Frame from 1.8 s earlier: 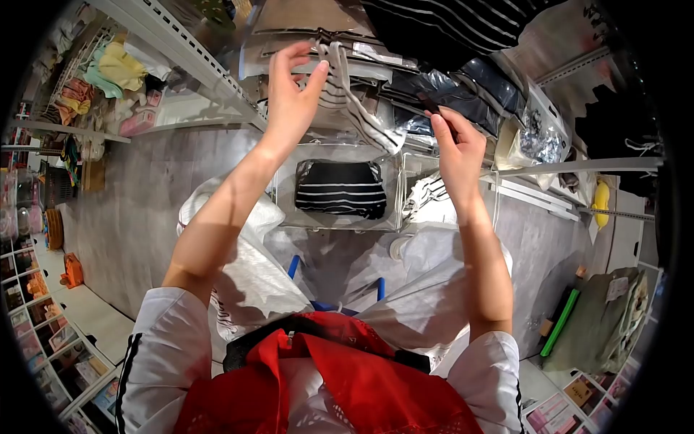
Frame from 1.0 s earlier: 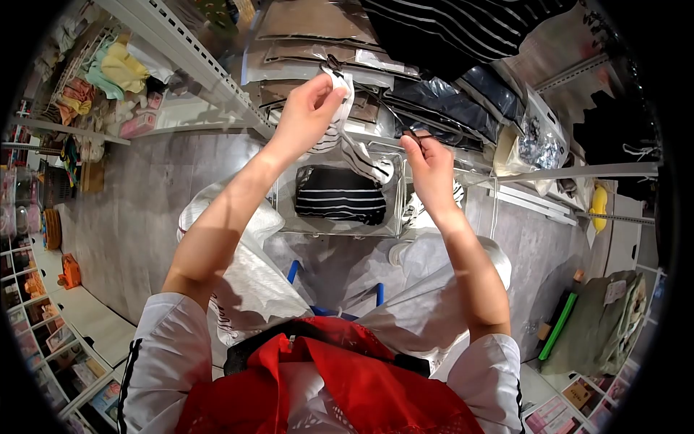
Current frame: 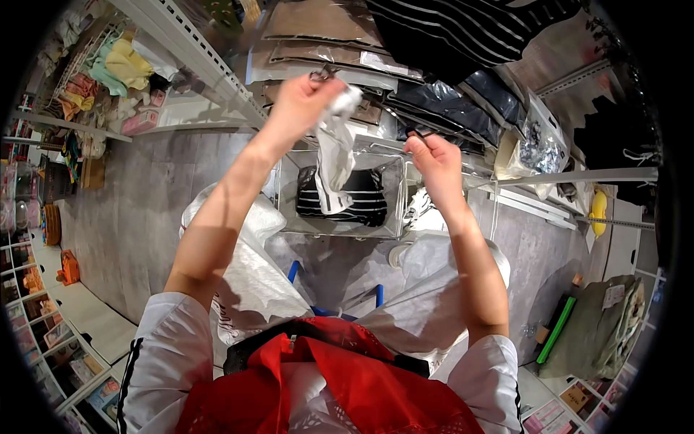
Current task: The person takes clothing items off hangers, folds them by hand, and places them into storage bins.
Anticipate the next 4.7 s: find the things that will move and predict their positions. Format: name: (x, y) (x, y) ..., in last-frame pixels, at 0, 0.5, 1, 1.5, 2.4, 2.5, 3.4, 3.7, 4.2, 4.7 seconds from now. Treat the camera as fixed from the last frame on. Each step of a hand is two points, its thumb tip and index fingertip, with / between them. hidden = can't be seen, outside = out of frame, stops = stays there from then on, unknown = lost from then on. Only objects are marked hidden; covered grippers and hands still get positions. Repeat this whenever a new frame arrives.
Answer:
white bra top with black stripes: (334, 152) (357, 172) (310, 109) (318, 153) (260, 233) (251, 259) (319, 267) (322, 376) (346, 341) (283, 276)
metal clip hanger: (372, 100) (369, 87) (458, 55) hidden hidden hidden hidden hidden hidden hidden
left hand: (345, 88)/(350, 98) (369, 119)/(368, 118) (292, 58)/(302, 51) (317, 85)/(325, 92) (236, 154)/(265, 133) (210, 173)/(239, 141) (163, 213)/(172, 184) (132, 287)/(142, 243) (318, 297)/(335, 281) (267, 222)/(290, 192)
right hand: (405, 140)/(403, 151) (397, 123)/(402, 136) (495, 123)/(488, 127) unknown

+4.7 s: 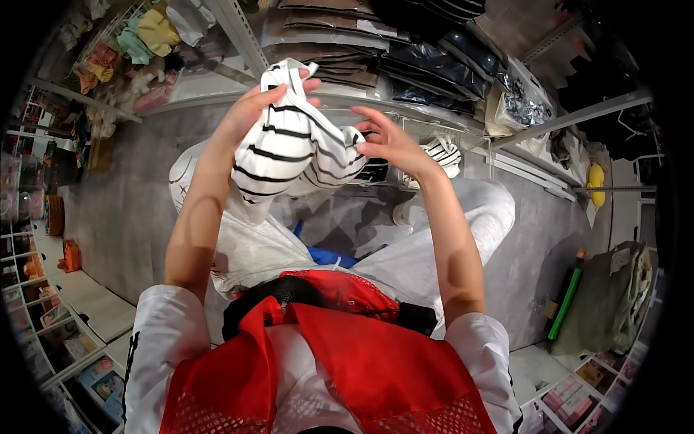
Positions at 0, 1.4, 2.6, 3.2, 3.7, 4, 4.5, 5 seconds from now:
white bra top with black stripes: (295, 146) (342, 145) (348, 149) stops
black bra top with white stripes: (434, 9) (434, 9) (434, 9) (434, 9) (434, 9) (434, 9) outside (489, 44)
left hand: (288, 87)/(306, 75) (324, 157)/(331, 140) (288, 144)/(295, 143) (294, 126)/(297, 119) (330, 86)/(341, 77) (347, 91)/(356, 87) (342, 90)/(347, 88) (342, 95)/(348, 93)
right hand: (357, 156)/(352, 115) (355, 165)/(352, 139) (354, 187)/(357, 181) (366, 154)/(365, 156) unknown

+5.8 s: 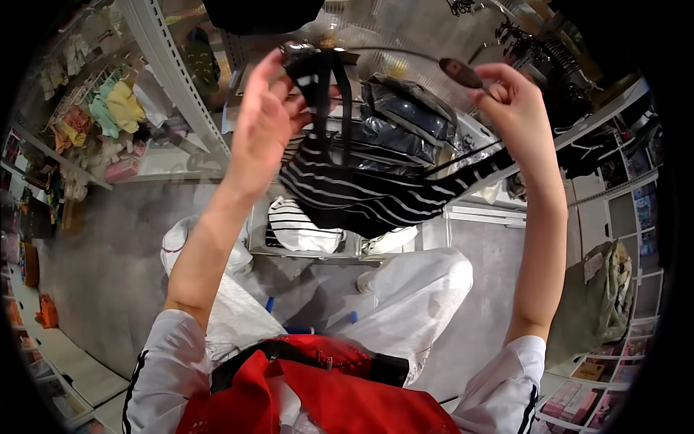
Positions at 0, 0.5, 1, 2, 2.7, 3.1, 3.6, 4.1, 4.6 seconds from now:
black bra top with white stripes: (363, 195) (302, 211) (363, 210) (341, 251) (342, 302) (326, 251) (357, 175) (358, 230) (344, 235)
metal clip hanger: (460, 73) (340, 102) (283, 135) (288, 198) (236, 313) (231, 17) (293, 61) (386, 22) (359, 6)
left hand: (265, 92)/(299, 54) (189, 101)/(228, 78) (277, 117)/(278, 62) (277, 172)/(286, 161) (205, 258)/(214, 222) outside/(224, 11) (289, 30)/(296, 78) (386, 14)/(406, 28) unknown
right hand: (472, 96)/(472, 84) (426, 162)/(433, 160) (452, 158)/(447, 166) (464, 234)/(468, 220) (478, 358)/(475, 310) (549, 135)/(520, 191) (520, 54)/(497, 55) (496, 125)/(437, 140) (568, 154)/(517, 142)

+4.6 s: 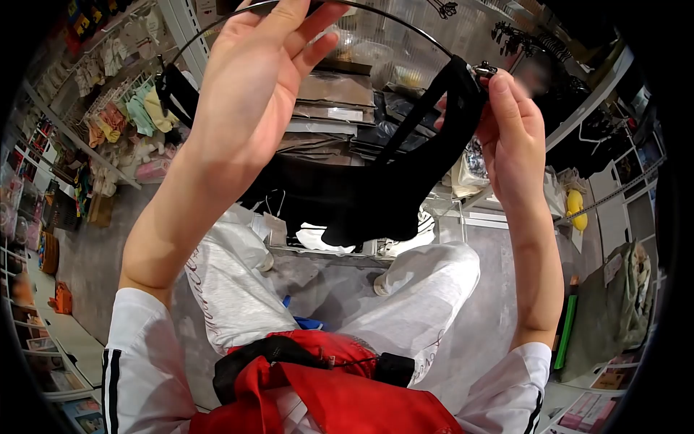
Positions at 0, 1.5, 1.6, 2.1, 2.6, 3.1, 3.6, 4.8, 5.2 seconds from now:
black bra top with white stripes: (347, 201) (303, 152) (335, 151) (352, 229) (368, 179) (342, 225) (254, 218) (307, 208) (319, 191)
metal clip hanger: (304, 2) (297, 66) (298, 78) (327, 97) (338, 129) (320, 116) (363, 100) (362, 102) (409, 129)
left hand: outside (312, 40)/(342, 57) (316, 58)/(339, 68) (348, 96)/(365, 98) (355, 131)/(342, 159) (340, 113)/(357, 122) (371, 108)/(376, 86) (373, 92)/(369, 91) (282, 60)/(298, 60)
right hand: (500, 71)/(458, 77) (444, 98)/(430, 94) (443, 95)/(436, 91) (421, 121)/(426, 122) (460, 88)/(450, 93) (466, 119)/(461, 123) (454, 135)/(459, 135) (440, 149)/(444, 149) (461, 161)/(464, 160)

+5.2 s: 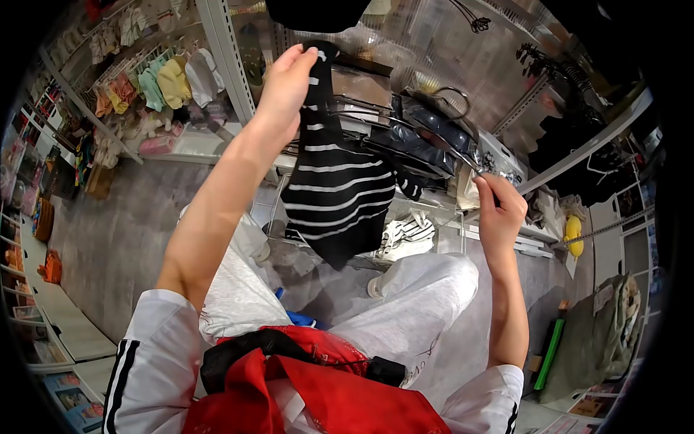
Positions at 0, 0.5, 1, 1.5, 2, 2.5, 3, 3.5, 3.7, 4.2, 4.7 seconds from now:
black bra top with white stripes: (336, 190) (305, 168) (338, 209) (322, 183) (325, 209) (333, 203) (324, 195) (338, 208) (344, 215) (365, 232) (330, 189)
metal clip hanger: (434, 139) (506, 92) (353, 110) (324, 127) (325, 125) (334, 122) (339, 127) (336, 114) (379, 132) (382, 125) (354, 89)
left hand: (316, 49)/(332, 52) (347, 112)/(346, 110) (339, 100)/(358, 106) (319, 122)/(324, 130) (323, 117)/(334, 129) (328, 111)/(338, 121) (337, 119)/(342, 119) (332, 98)/(349, 111) (375, 119)/(386, 137) (387, 131)/(400, 145) (342, 83)/(350, 110)
right hand: (480, 178)/(483, 178) (508, 164)/(495, 159) (399, 168)/(387, 167) (452, 173)/(446, 167) (446, 162)/(447, 151) (442, 187)/(441, 161) (428, 189)/(421, 156) (446, 144)/(440, 123) (419, 142)/(415, 107) (419, 141)/(424, 139) (436, 159)/(441, 158)

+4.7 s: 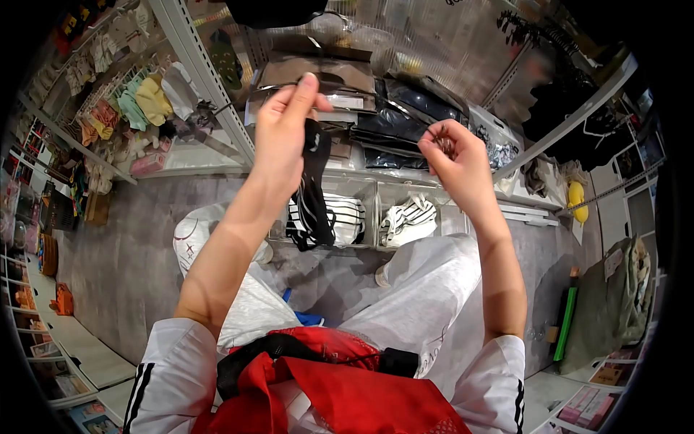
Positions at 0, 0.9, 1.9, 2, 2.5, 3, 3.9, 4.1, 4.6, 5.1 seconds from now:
black bra top with white stripes: (312, 190) (318, 198) (322, 201) (320, 199) (307, 191) (322, 202) (323, 202) (327, 209) (306, 193) (301, 198)
metal clip hanger: (323, 80) (298, 83) (306, 85) (308, 86) (302, 81) (299, 82) (308, 81) (311, 90) (296, 84) (294, 87)
left hand: (308, 76)/(322, 104) (284, 76)/(302, 99) (288, 75)/(303, 104) (290, 74)/(304, 103) (283, 71)/(302, 99) (283, 75)/(302, 101) (290, 80)/(312, 105) (290, 83)/(317, 108) (276, 78)/(295, 100) (275, 78)/(292, 106)
right hand: (422, 142)/(428, 140) (455, 135)/(445, 130) (445, 154)/(449, 139) (443, 157)/(449, 144) (464, 124)/(446, 112) (456, 132)/(438, 125) (477, 114)/(475, 100) (496, 105)/(482, 92) (451, 157)/(451, 132) (432, 173)/(429, 156)

